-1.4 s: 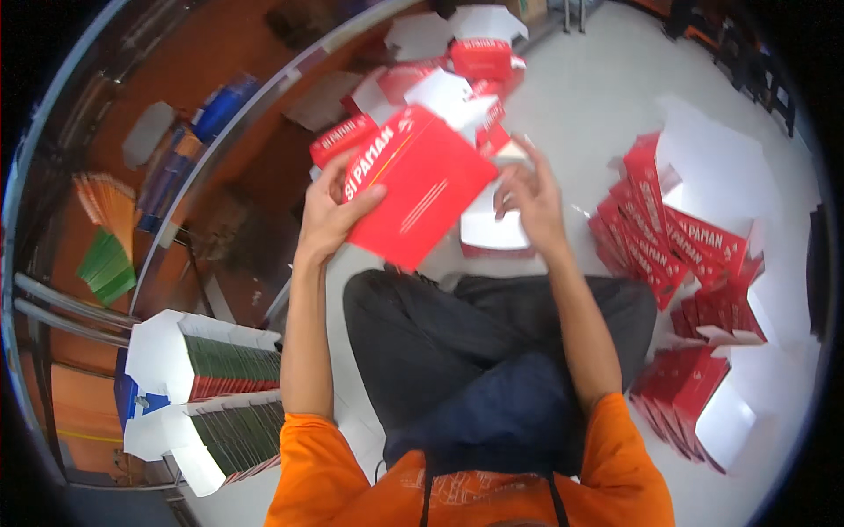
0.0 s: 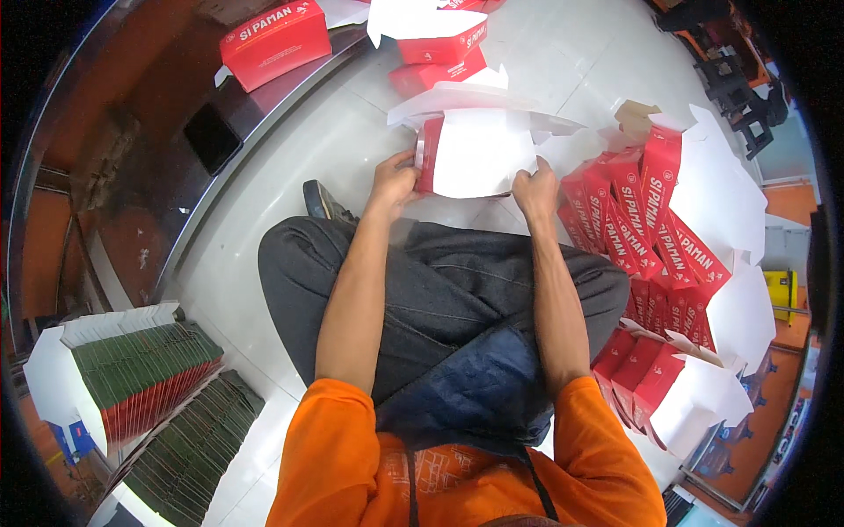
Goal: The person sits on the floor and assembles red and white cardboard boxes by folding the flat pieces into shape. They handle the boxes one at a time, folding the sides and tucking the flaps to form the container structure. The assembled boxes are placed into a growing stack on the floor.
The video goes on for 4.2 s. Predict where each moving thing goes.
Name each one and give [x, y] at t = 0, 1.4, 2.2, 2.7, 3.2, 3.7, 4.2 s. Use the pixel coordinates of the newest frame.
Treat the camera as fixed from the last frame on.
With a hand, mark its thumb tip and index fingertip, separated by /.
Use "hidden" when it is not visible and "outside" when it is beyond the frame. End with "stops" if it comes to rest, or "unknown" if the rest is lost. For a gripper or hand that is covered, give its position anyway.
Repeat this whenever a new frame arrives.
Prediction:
red and white cardboard box: [477, 148] [489, 158] [500, 168] [483, 166] [472, 173] [473, 169] [467, 165]
stack of nested red and white boxes: [455, 165] [471, 183] [481, 194] [474, 183] [466, 190] [472, 191] [463, 188]
left hand: [419, 171]/[414, 152] [444, 187]/[425, 159] [429, 168]/[430, 169] [423, 167]/[419, 168] stops
right hand: [527, 172]/[535, 157] [443, 155]/[457, 160] [437, 177]/[442, 174] [427, 174]/[438, 177] [485, 166]/[493, 170] [525, 160]/[525, 165] [519, 163]/[515, 167]

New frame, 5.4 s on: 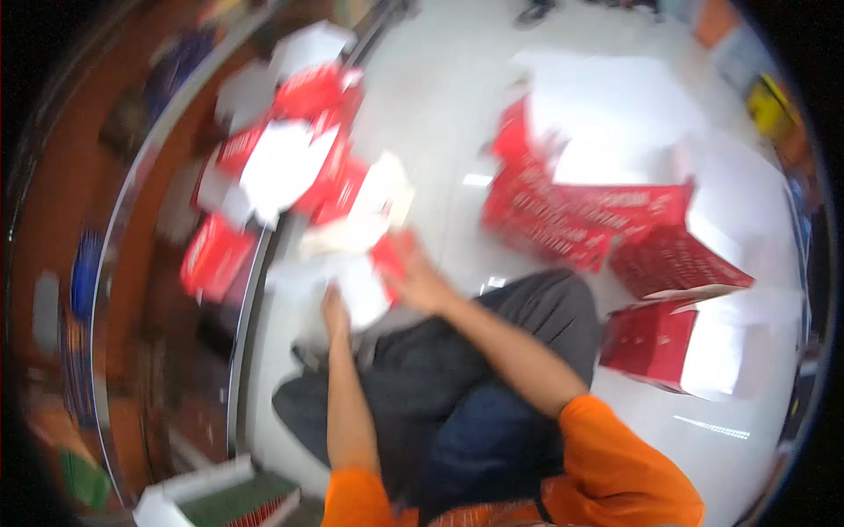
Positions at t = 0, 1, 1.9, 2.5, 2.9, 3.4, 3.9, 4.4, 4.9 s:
red and white cardboard box: [346, 283] [374, 283] [349, 280] [365, 277] [355, 275] [367, 266] [354, 272] [390, 263] [405, 258]
stack of nested red and white boxes: [359, 290] [380, 298] [372, 297] [385, 289] [363, 293] [377, 285] [370, 289] [401, 275] [414, 274]
left hand: [332, 285]/[335, 283] [338, 287]/[337, 291] [344, 290]/[340, 290] [342, 290]/[341, 293] [327, 290]/[330, 293] [322, 290]/[318, 289] [336, 294]/[325, 284] [369, 291]/[353, 282] [384, 284]/[371, 279]
right hand: [379, 274]/[393, 232] [403, 241]/[415, 234] [391, 246]/[384, 235] [400, 231]/[408, 214] [393, 248]/[395, 242] [396, 250]/[396, 253] [597, 375]/[589, 352] [707, 393]/[714, 365] [333, 169]/[311, 160]

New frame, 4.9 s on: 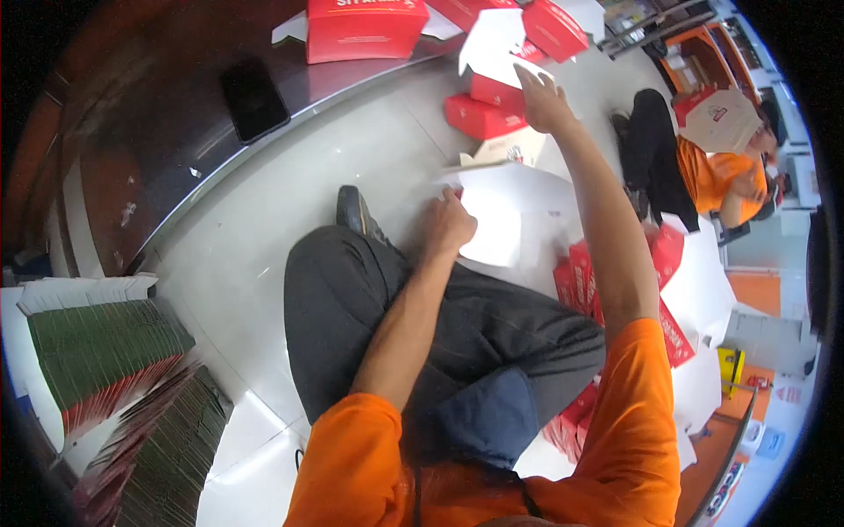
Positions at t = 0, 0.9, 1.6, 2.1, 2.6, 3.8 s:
stack of nested red and white boxes: [494, 231] [479, 219] [474, 223] [482, 223] stops
red and white cardboard box: [501, 66] [527, 218] [507, 207] [514, 202] stops
left hand: [463, 214]/[448, 195] [467, 220]/[461, 192] [479, 214]/[468, 191] [479, 224]/[467, 185] [482, 225]/[467, 189] [485, 223]/[459, 187]
right hand: [529, 98]/[520, 71] [493, 243]/[501, 233] [489, 232]/[496, 222] [484, 236]/[496, 214] [491, 249]/[501, 214] [489, 249]/[497, 215]

